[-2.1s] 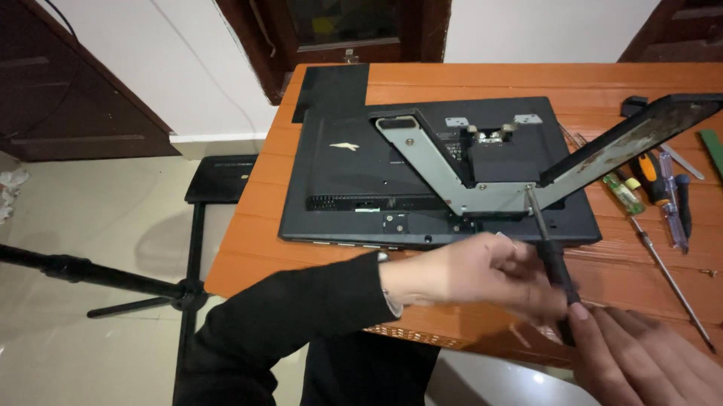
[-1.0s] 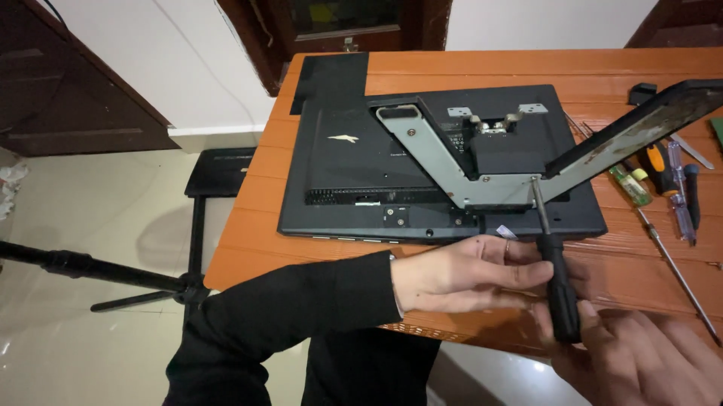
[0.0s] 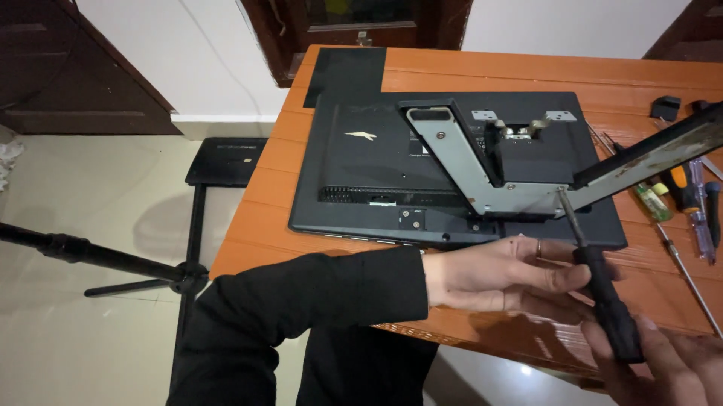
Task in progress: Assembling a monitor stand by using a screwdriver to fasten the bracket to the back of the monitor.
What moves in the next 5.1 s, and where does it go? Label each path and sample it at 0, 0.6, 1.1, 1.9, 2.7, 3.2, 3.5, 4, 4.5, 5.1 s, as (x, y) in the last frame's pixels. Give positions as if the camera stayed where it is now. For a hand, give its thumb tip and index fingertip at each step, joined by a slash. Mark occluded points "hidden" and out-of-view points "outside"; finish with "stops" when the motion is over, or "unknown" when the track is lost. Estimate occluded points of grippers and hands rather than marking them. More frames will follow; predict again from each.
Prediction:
black-handled screwdriver: (594, 271) (593, 269) (594, 254) (604, 239) (616, 247) (614, 253) (616, 258) (617, 234) (622, 262) (618, 263)
V-shaped metal monitor stand: (533, 195) (533, 195) (533, 195) (533, 195) (540, 181) (545, 192) (546, 193) (543, 165) (534, 186) (534, 186)
left hand: (572, 276)/(611, 272) (576, 275)/(609, 276) (573, 268)/(606, 263) (376, 319)/(418, 315) (459, 96)/(442, 104) (445, 83)/(442, 82) (482, 98)/(456, 118) (473, 121)/(462, 107) (475, 117)/(515, 86) (479, 123)/(506, 99)
right hand: (592, 338)/(643, 316) (588, 326)/(648, 355) (574, 306)/(646, 346) (615, 297)/(638, 274) (619, 297)/(649, 271) (610, 310)/(639, 281) (618, 300)/(631, 299) (617, 271)/(631, 295) (623, 301)/(640, 313) (621, 301)/(635, 310)

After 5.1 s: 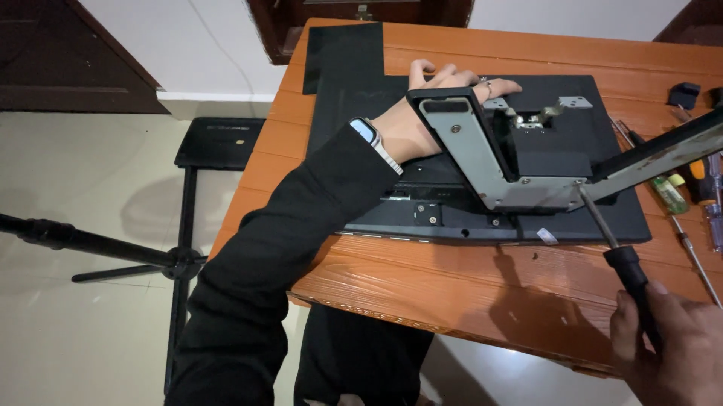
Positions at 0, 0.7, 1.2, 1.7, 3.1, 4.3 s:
black-handled screwdriver: (622, 261) (651, 262) (653, 261) (652, 257) (648, 266) (630, 260)
left hand: (488, 114)/(517, 88) (438, 83)/(525, 56) (499, 129)/(528, 70) (497, 130)/(526, 82) (502, 106)/(535, 73) (494, 108)/(535, 72)
right hand: (623, 299)/(636, 307) (658, 310)/(668, 302) (654, 305)/(686, 275) (653, 306)/(667, 255) (634, 309)/(681, 331) (628, 316)/(654, 291)

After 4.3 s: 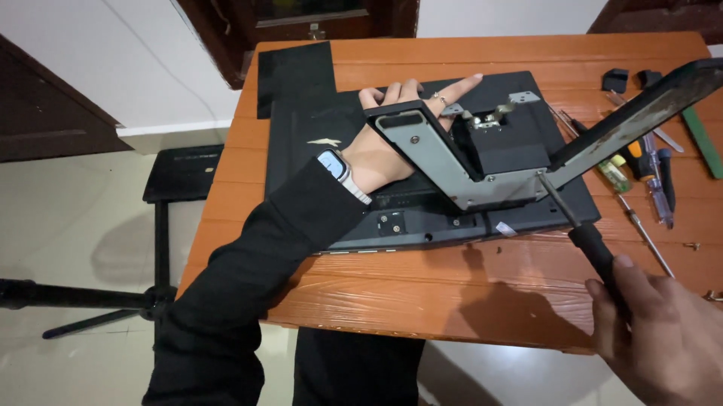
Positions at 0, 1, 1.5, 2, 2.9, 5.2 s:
black-handled screwdriver: (589, 241) (603, 234) (602, 231) (604, 233) (608, 236) hidden
left hand: (442, 113)/(474, 75) (453, 117)/(475, 78) (447, 112)/(472, 91) (449, 118)/(468, 89) (477, 127)/(464, 128) (475, 125)/(467, 124)
right hand: (595, 295)/(615, 268) (616, 284)/(639, 296) (629, 277)/(638, 257) unknown

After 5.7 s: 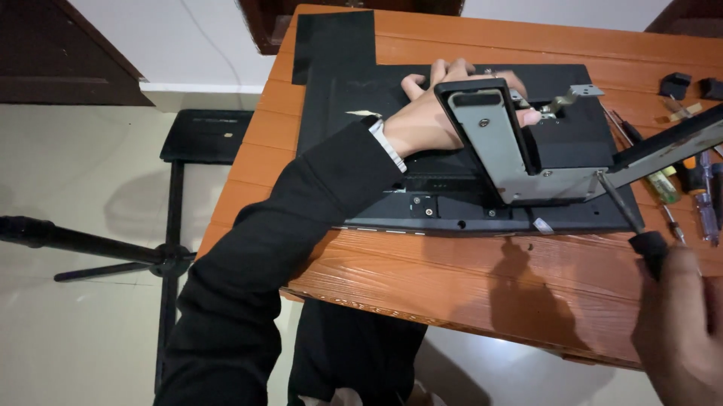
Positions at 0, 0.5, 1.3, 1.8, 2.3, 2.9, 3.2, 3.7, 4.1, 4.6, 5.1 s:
black-handled screwdriver: hidden hidden (653, 242) (649, 244) (645, 245) (643, 243) (636, 243) (637, 245) (657, 236) (640, 244) (639, 242)
left hand: (536, 113)/(521, 103) (534, 117)/(518, 110) (534, 116)/(516, 110) (531, 117)/(513, 114) (532, 113)/(517, 111) (532, 115)/(516, 110) (534, 118)/(514, 112) (531, 115)/(513, 111) (531, 116)/(514, 109) (532, 116)/(509, 112) (530, 114)/(513, 107)

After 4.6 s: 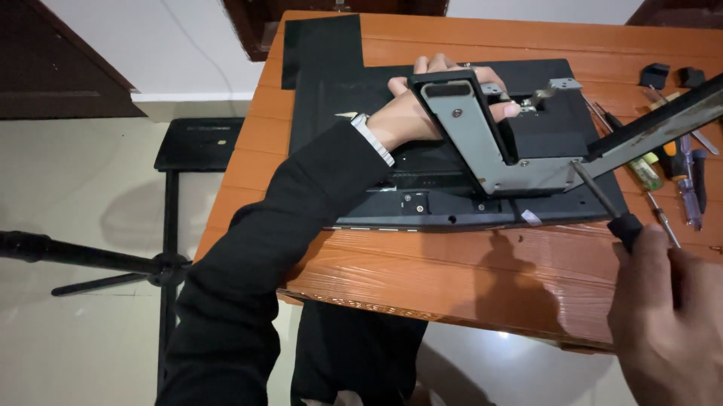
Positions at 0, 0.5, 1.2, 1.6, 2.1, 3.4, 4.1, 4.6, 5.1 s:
black-handled screwdriver: (624, 228) (623, 227) (624, 232) (595, 230) (602, 232) (618, 214) (620, 233) (616, 225) (629, 225)
left hand: (514, 109)/(493, 106) (513, 108)/(497, 102) (516, 109)/(497, 108) (513, 107)/(498, 109) (514, 104)/(499, 108) (505, 110)/(475, 114) (515, 100)/(498, 106) (517, 100)/(504, 101) (517, 103)/(505, 100)
right hand: (618, 253)/(649, 225) (619, 251)/(650, 233) (611, 254)/(646, 234) (610, 284)/(614, 263) (635, 287)/(626, 253) (606, 231)/(643, 215) (607, 271)/(645, 246) (603, 265)/(638, 238) (624, 248)/(643, 237)

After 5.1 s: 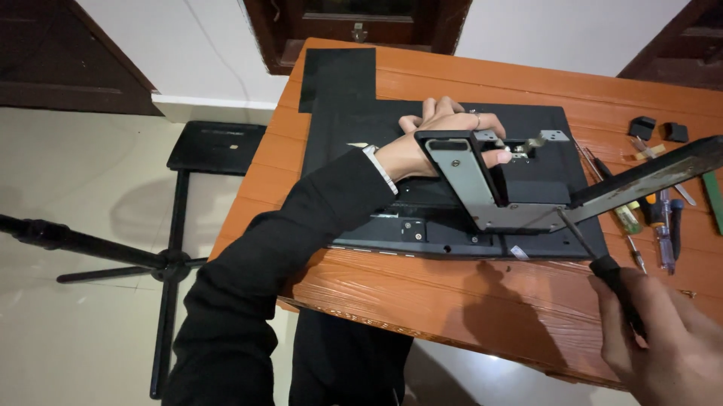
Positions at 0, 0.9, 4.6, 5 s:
black-handled screwdriver: (604, 268) (595, 266) hidden (716, 269)
left hand: (512, 151)/(503, 144) (511, 154)/(502, 143) (508, 153)/(493, 125) (510, 145)/(492, 114)
right hand: (599, 289)/(616, 280) (616, 289)/(619, 291) unknown

